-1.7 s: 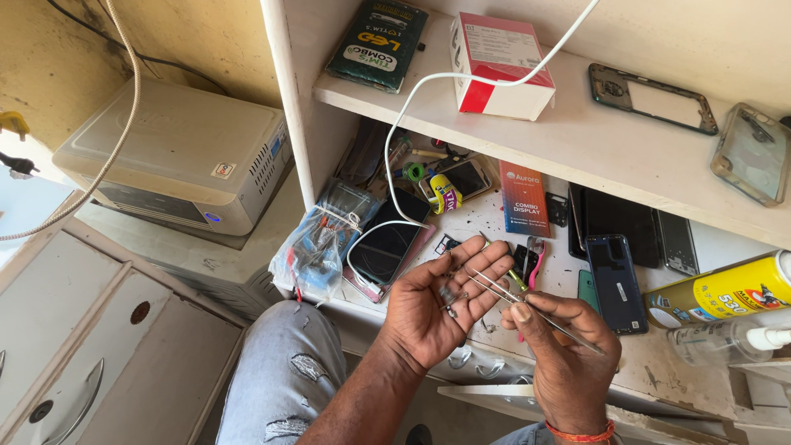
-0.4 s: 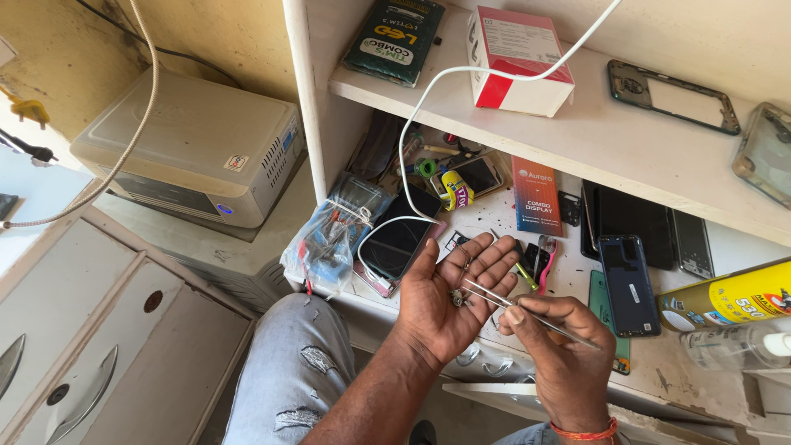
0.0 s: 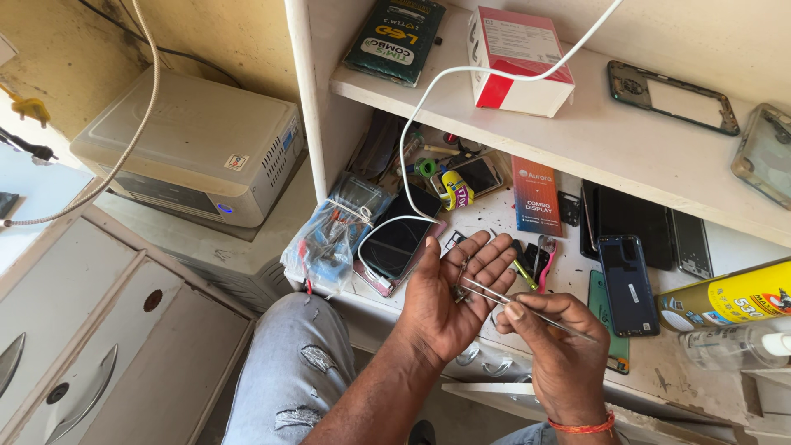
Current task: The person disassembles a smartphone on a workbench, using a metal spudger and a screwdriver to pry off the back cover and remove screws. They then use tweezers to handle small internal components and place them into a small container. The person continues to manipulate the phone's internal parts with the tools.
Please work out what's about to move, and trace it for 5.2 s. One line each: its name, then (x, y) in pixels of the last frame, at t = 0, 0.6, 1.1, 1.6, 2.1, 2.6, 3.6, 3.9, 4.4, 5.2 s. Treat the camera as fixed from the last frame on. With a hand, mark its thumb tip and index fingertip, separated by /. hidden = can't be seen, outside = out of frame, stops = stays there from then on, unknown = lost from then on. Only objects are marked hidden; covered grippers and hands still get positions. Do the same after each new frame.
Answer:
metal tweezers: (529, 310) (576, 295) (556, 273) (521, 305) (506, 301) (549, 276) (567, 294) (538, 291) (530, 287) (525, 286)
bunch of tiny screws and metal parts: (459, 293) (459, 297) (466, 303) (466, 301) (465, 302) (438, 293) (423, 285) (445, 270) hidden hidden
left hand: (426, 240)/(488, 234) (428, 242)/(487, 241) (438, 250)/(497, 249) (439, 248)/(499, 248) (439, 248)/(497, 250) (409, 245)/(470, 236) (390, 238)/(446, 224) (416, 216)/(475, 218) (430, 213)/(495, 228) (442, 217)/(500, 235)
right hand: (518, 312)/(523, 300) (586, 279)/(561, 282) (588, 252)/(548, 259) (479, 304)/(479, 292) (474, 297)/(475, 294) (535, 286)/(531, 296) (540, 300)/(536, 300) (510, 300)/(505, 297) (503, 298)/(498, 294) (503, 293)/(494, 291)

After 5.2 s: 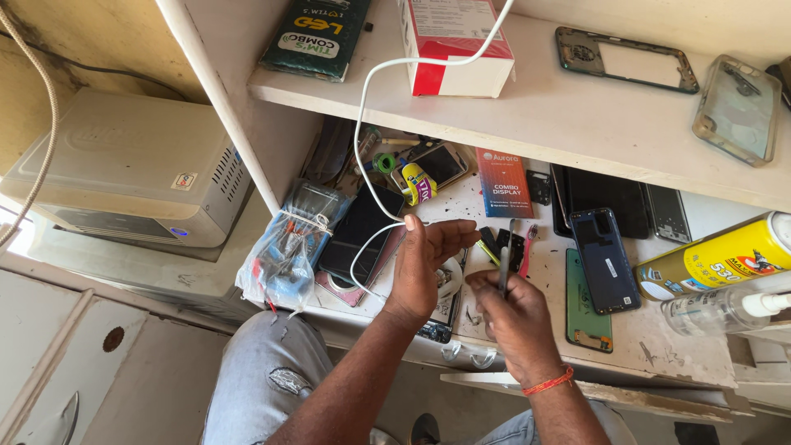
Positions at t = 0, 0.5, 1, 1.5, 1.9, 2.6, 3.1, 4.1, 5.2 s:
metal tweezers: (503, 274) (522, 250) (464, 290) (511, 216) (468, 169) (536, 280) (539, 283) (534, 268) (545, 293)
bunch of tiny screws and metal parts: hidden (436, 281) (435, 280) (484, 210) (447, 164) stops
small round white container: (447, 277) (447, 277) (436, 280) (484, 208) (446, 165) (445, 158) stops
left hand: (405, 216)/(471, 226) (396, 224)/(456, 211) (397, 258)/(409, 248) (423, 297)/(430, 290) (437, 298)/(434, 282) (435, 293)/(425, 292) (422, 300)/(426, 271) (426, 330)/(431, 266) (426, 328)/(430, 270)
right hand: (481, 285)/(473, 283) (550, 231)/(511, 232) (425, 310)/(459, 256) (470, 229)/(503, 205) (438, 185)/(467, 161) (534, 290)/(538, 273) (534, 282)/(548, 262) (494, 292)/(498, 293) (468, 304)/(470, 298)

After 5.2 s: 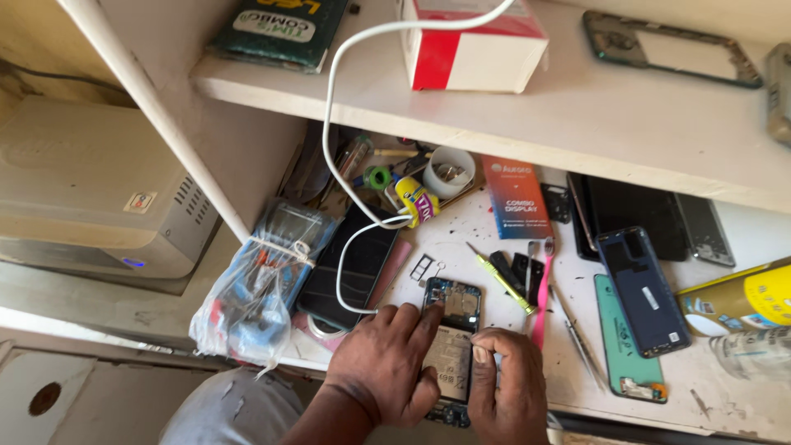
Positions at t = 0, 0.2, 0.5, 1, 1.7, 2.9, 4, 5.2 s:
right hand: (479, 348)/(482, 340) (479, 347)/(482, 339) (473, 344)/(475, 338) (481, 344)/(485, 338) (483, 343)/(487, 337) (450, 280)/(452, 279) (499, 316)/(500, 307) (548, 315)/(547, 303)

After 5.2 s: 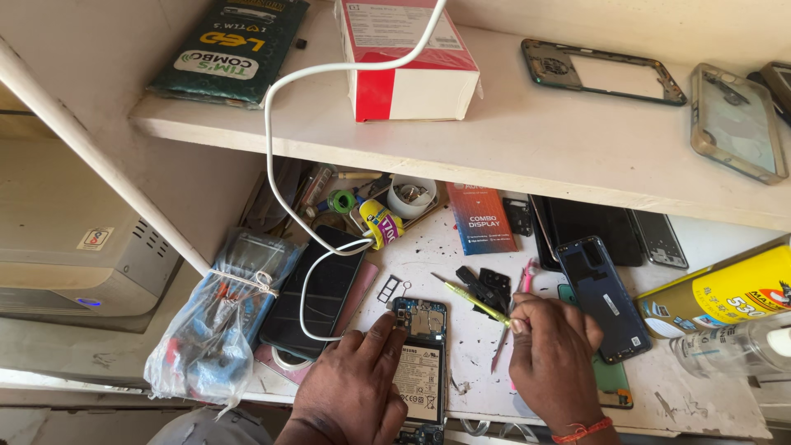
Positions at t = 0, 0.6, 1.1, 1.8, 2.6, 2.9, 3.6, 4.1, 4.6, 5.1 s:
left hand: (392, 401)/(394, 332) (401, 408)/(399, 333) (403, 403)/(403, 335) (410, 403)/(407, 334) (417, 402)/(413, 330) stops
right hand: (519, 327)/(518, 316) (515, 315)/(512, 305) (470, 309)/(472, 301) (422, 299)/(416, 297) (419, 301)/(418, 296) (420, 302)/(417, 297) (431, 312)/(415, 302) (427, 303)/(421, 298) (428, 305)/(419, 301) (426, 300)/(422, 294)

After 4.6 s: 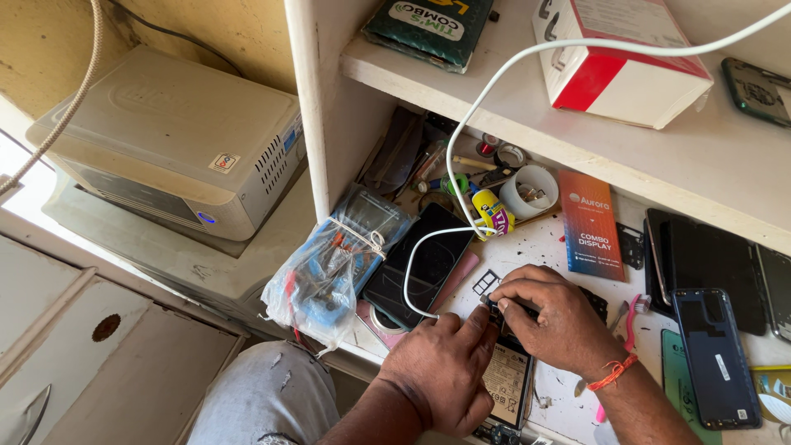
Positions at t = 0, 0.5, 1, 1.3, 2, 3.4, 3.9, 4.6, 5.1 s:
yellow-green screwdriver: (590, 320) (590, 320) (590, 320) (590, 320) (590, 320) (590, 320) (568, 309) (610, 273) (594, 277)
right hand: (504, 306)/(496, 300) (503, 301)/(500, 294) (495, 300)/(494, 293) (495, 300)/(494, 292) (495, 298)/(495, 288) (507, 285)/(501, 276) (568, 325)/(578, 323) (588, 274)/(592, 265) (565, 280)/(568, 266)

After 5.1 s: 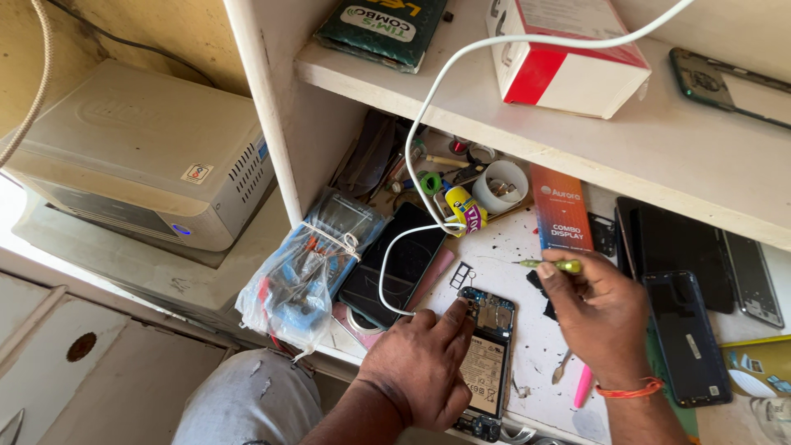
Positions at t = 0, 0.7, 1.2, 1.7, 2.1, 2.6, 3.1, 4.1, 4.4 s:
yellow-green screwdriver: (551, 265) (529, 259) (519, 268) (513, 268) (511, 268) (514, 269) stops
right hand: (541, 271)/(544, 257) (500, 265)/(543, 231) (490, 272)/(559, 234) (486, 274)/(547, 235) (484, 275)/(545, 235) (487, 276)/(547, 237) stops

